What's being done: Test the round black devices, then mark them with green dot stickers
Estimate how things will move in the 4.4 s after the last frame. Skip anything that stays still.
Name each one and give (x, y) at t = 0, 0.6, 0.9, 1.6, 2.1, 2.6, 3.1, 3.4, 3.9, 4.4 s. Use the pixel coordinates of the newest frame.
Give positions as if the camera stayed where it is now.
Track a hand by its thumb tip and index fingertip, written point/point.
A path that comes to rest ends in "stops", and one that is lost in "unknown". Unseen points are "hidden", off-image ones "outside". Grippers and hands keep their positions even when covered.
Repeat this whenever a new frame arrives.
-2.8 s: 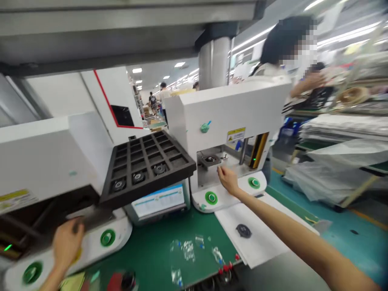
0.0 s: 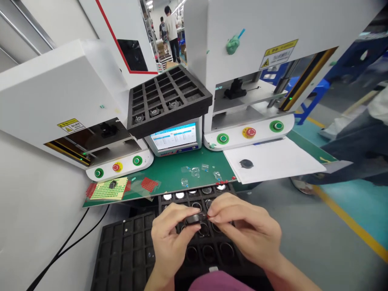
round black device: (195, 219) (198, 227) (195, 223) (154, 198) (168, 199) (185, 201) (187, 202) (191, 213) (249, 245) (250, 249)
clear film with blue tab: (205, 167) (205, 167) (205, 167) (204, 169) (200, 166) (188, 205) hidden hidden hidden hidden
left hand: (200, 221)/(201, 213) (205, 231)/(204, 219) (198, 225)/(199, 216) (153, 196)/(151, 194) (171, 196)/(173, 196) (177, 200)/(187, 195) (189, 201)/(193, 201) (194, 215)/(195, 215) (255, 257)/(250, 255) (246, 251)/(249, 249)
right hand: (212, 217)/(213, 224) (214, 222)/(218, 234) (210, 221)/(209, 225) (202, 160)/(203, 157) (198, 164)/(201, 154) (196, 201)/(201, 186) (196, 200)/(207, 188) (242, 190)/(255, 187) (288, 209)/(305, 214) (273, 178)/(282, 180)

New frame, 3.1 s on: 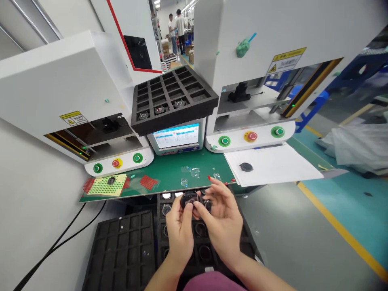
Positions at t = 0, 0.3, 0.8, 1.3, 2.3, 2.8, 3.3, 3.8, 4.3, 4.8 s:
round black device: (190, 200) (192, 211) (248, 246) (250, 250) (244, 253) stops
round black device: (246, 167) (246, 167) (246, 167) (246, 167) (207, 208) (173, 208) (184, 208) (191, 190) (197, 209) (200, 220)
small red tape piece: hidden hidden hidden hidden (210, 203) (178, 204) (192, 207) (190, 238) (179, 261) (181, 269)
left hand: (192, 199)/(195, 198) (194, 214)/(195, 213) (250, 257)/(246, 255) (242, 251)/(245, 249) (213, 209)/(214, 206) (181, 207)/(178, 205) (190, 206)/(191, 204) (189, 193)/(190, 187) (202, 209)/(203, 204) (207, 220)/(211, 213)
right hand: (199, 198)/(210, 186) (244, 190)/(256, 188) (288, 211)/(304, 217) (274, 181)/(282, 183) (217, 227)/(221, 186) (219, 172)/(221, 176) (206, 206)/(213, 202) (194, 232)/(195, 233) (211, 228)/(222, 233) (219, 219)/(226, 226)

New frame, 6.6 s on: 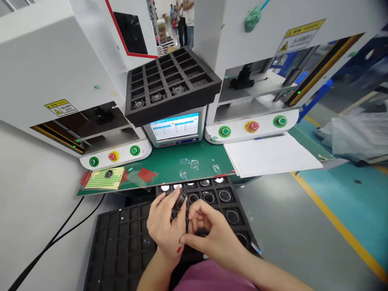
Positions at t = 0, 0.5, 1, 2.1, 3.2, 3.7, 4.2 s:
round black device: (180, 200) (171, 196) (170, 199) (172, 196) (183, 193) (165, 163) (160, 163)
clear film with blue tab: (194, 164) (194, 164) (194, 164) (191, 158) (188, 195) hidden hidden
small red tape piece: (179, 250) (149, 232) (147, 235) (152, 237) (173, 239) (157, 173) hidden
small red tape piece: (181, 245) (152, 227) (150, 230) (154, 231) (175, 233) (158, 170) hidden
left hand: (181, 198)/(181, 190) (175, 194)/(174, 191) (175, 197)/(175, 198) (177, 194)/(180, 193) (182, 194)/(181, 191) (163, 157)/(163, 161) (161, 162)/(156, 161)
right hand: (179, 228)/(188, 217) (188, 159)/(190, 155) (191, 160)/(192, 156) (188, 155)/(190, 154) (197, 184)/(200, 185) unknown

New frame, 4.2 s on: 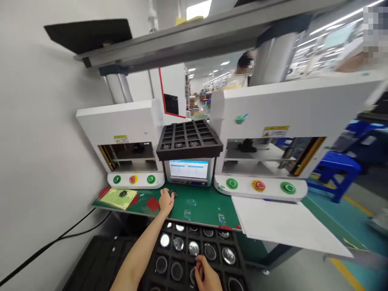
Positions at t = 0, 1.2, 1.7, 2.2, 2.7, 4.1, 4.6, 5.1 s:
round black device: (123, 193) (123, 193) (123, 193) (124, 195) (141, 198) (154, 201) stops
sheet of green dot stickers: (118, 197) (118, 197) (118, 197) (118, 197) (118, 197) hidden hidden (120, 183)
left hand: (172, 194)/(169, 191) (151, 215)/(153, 218) (133, 204)/(131, 204) (127, 194)/(124, 192) (144, 197)/(141, 193) unknown
right hand: (192, 266)/(193, 265) (197, 289)/(198, 285) outside unknown

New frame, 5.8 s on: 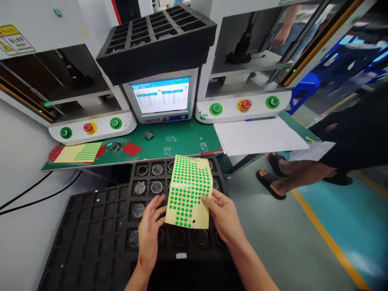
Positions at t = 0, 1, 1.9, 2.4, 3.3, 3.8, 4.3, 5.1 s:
sheet of green dot stickers: (189, 192) (176, 199) (182, 245) (187, 222) (188, 219) (190, 222) (188, 222) (187, 223)
small red tape piece: (141, 262) (155, 255) (129, 247) (126, 257) (145, 286) (148, 288) hidden hidden
small red tape piece: (141, 259) (160, 250) (132, 245) (129, 255) (151, 283) (154, 285) hidden hidden
left hand: (160, 223)/(167, 202) (192, 221)/(193, 220) (172, 236)/(178, 244) (170, 222)/(177, 225) (187, 233)/(192, 234) (186, 233)/(184, 234) (181, 240)/(187, 236) (180, 237)/(188, 238)
right hand: (200, 195)/(194, 192) (197, 224)/(192, 224) (188, 232)/(184, 225) (188, 210)/(193, 221) (189, 226)/(188, 226) (194, 229)/(190, 234) (196, 233)/(190, 236) (196, 233)/(191, 239)

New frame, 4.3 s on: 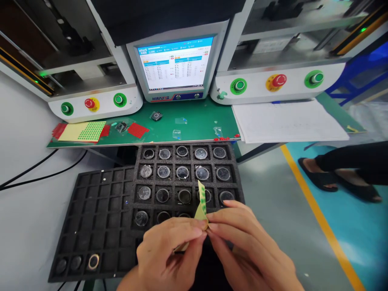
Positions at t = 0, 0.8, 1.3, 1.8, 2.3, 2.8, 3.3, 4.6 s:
sheet of green dot stickers: (201, 212) (199, 212) (199, 213) (199, 214) (199, 215) (199, 215) (199, 215) (175, 198)
left hand: (194, 231)/(206, 232) (193, 230)/(206, 234) (194, 231)/(206, 237) (192, 234)/(205, 240) (194, 235)/(206, 242) (192, 236)/(206, 243) (193, 234)/(202, 240) (160, 193)/(152, 194)
right hand: (214, 227)/(208, 232) (213, 227)/(209, 235) (214, 229)/(211, 238) (216, 232)/(209, 238) (216, 237)/(209, 242) (216, 237)/(208, 241) (217, 239)/(208, 240) (231, 222)/(230, 230)

